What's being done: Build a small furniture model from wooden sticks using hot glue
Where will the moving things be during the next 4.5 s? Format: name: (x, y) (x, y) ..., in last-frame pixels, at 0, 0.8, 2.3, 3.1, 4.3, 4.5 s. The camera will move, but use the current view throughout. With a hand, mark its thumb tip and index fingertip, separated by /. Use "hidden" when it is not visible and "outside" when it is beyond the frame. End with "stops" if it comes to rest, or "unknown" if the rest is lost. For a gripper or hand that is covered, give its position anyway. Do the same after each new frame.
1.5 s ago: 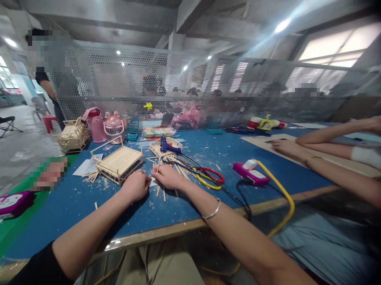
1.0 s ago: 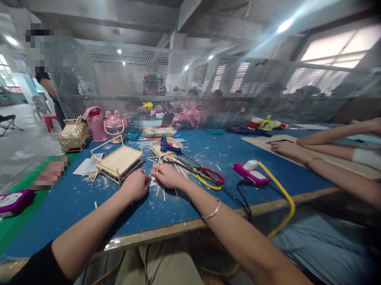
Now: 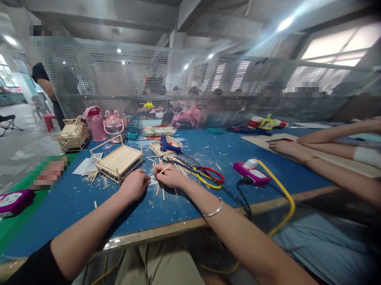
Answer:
thin wooden stick: (163, 170) (164, 167) (166, 180) (168, 166) (160, 166) (161, 165)
right hand: (160, 176)/(159, 179) (156, 174)/(157, 174) (163, 182)/(162, 184) (158, 171)/(160, 174) (152, 170)/(158, 176) (153, 168)/(157, 176)

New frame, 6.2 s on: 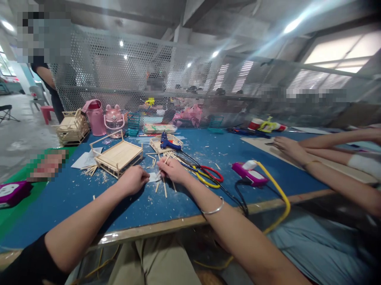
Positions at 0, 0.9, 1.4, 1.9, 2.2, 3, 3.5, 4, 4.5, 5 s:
thin wooden stick: (165, 162) (159, 163) (164, 162) (166, 173) (168, 167) (168, 158) (166, 163) stops
left hand: (148, 179)/(150, 180) (152, 170)/(150, 175) (154, 175)/(153, 177) (149, 178)/(149, 181) stops
right hand: (156, 162)/(161, 169) (168, 154)/(171, 156) (162, 157)/(161, 163) (161, 174)/(160, 180) (161, 171)/(159, 175) (160, 159)/(160, 165) (160, 168)/(158, 174) stops

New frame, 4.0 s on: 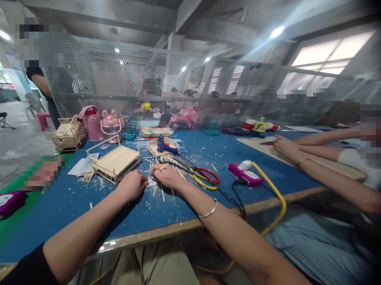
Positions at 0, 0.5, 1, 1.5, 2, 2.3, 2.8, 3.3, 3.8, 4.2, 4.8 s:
thin wooden stick: (161, 169) (164, 166) (164, 169) (163, 166) (164, 168) (161, 170) (159, 161) (148, 167) (155, 162) (155, 167) (164, 155)
left hand: (148, 182)/(147, 183) (147, 181)/(148, 183) (148, 181)/(148, 182) (148, 182)/(147, 182) (148, 181)/(148, 182) (153, 182)/(153, 178) (149, 181)/(150, 183) (147, 184)/(147, 186) (149, 185)/(149, 185) (154, 182)/(155, 185) (106, 161)/(105, 157)
right hand: (157, 170)/(155, 176) (158, 171)/(156, 177) (157, 172)/(156, 178) (158, 170)/(155, 178) (160, 172)/(157, 179) (164, 168)/(160, 168) (153, 164)/(155, 170) (146, 172)/(149, 177) (149, 166)/(153, 171) (150, 163)/(154, 170) (160, 159)/(161, 163)

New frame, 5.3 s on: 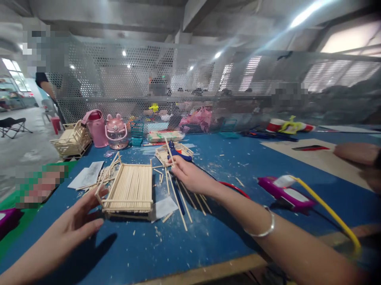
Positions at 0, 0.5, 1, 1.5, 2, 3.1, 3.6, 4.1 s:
thin wooden stick: (170, 152) (137, 153) (133, 158) (134, 159) (137, 158) (149, 147) (166, 156) (172, 174)
wooden stick furniture model: (130, 188) (122, 181) stops
left hand: (100, 211)/(103, 190) (122, 154)/(125, 156) (121, 158)/(125, 160) (125, 158)/(125, 159) (126, 158)/(125, 160) (98, 153)/(95, 147) (140, 210)/(150, 208) (176, 180)/(174, 185)
right hand: (172, 167)/(170, 168) (152, 151)/(151, 156) (146, 158)/(145, 163) (148, 158)/(146, 163) (149, 164)/(146, 158) (166, 148)/(165, 151) (178, 158)/(176, 162) (177, 175)/(172, 177)

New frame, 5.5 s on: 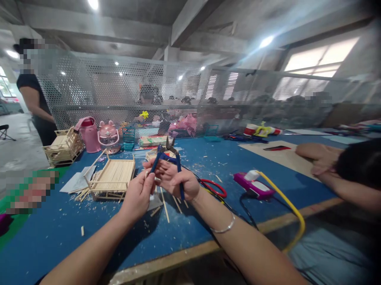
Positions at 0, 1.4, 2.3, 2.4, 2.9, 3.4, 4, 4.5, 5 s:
thin wooden stick: (149, 174) (147, 170) (148, 172) (148, 173) (146, 171) (148, 171) (144, 166) (153, 175) (153, 177)
blue-handled cutting pliers: (168, 158) (159, 171) (160, 174) (160, 175) (156, 172) (158, 175) (173, 165) (163, 182) (165, 191)
red and yellow scissors: (210, 188) (210, 188) (210, 188) (210, 188) (210, 188) (210, 188) (210, 188) (210, 188) (200, 189)
left hand: (154, 173)/(157, 183) (147, 173)/(150, 178) (148, 176)/(150, 184) (148, 176)/(150, 184) (148, 173)/(148, 181) (148, 172)/(150, 180) (145, 168)/(147, 171) (155, 178)/(156, 180) (154, 179)/(157, 181)
right hand: (171, 185)/(150, 162) (170, 183)/(151, 161) (170, 186)/(152, 167) (169, 185)/(153, 167) (166, 183)/(152, 168) (165, 193)/(151, 184) (168, 174)/(165, 165) (165, 187)/(170, 177) (202, 187)/(201, 188)

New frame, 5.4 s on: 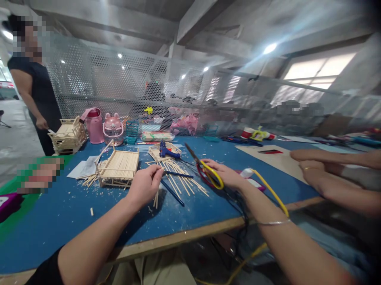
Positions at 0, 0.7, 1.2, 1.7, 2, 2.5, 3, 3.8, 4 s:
thin wooden stick: (163, 170) (158, 161) (169, 171) (150, 155) (150, 158) (151, 161) (153, 160) (152, 161) (156, 162)
red and yellow scissors: (204, 169) (182, 142) (206, 143) (177, 163) (176, 164) (178, 166) (180, 168) (182, 169) (182, 162)
left hand: (162, 170)/(164, 176) (162, 161)/(157, 171) (169, 170)/(170, 178) (151, 156)/(154, 160) (151, 159)/(153, 163) (153, 161)/(151, 171) (154, 162)/(151, 174) (154, 163)/(154, 170) (156, 161)/(157, 166)
right hand: (203, 168)/(200, 170) (167, 149)/(165, 147) (190, 150)/(192, 137) (159, 175)/(158, 160) (156, 180)/(155, 161) (156, 179)/(154, 162) (158, 178)/(156, 171) (157, 176)/(155, 169) (160, 167)/(158, 165)

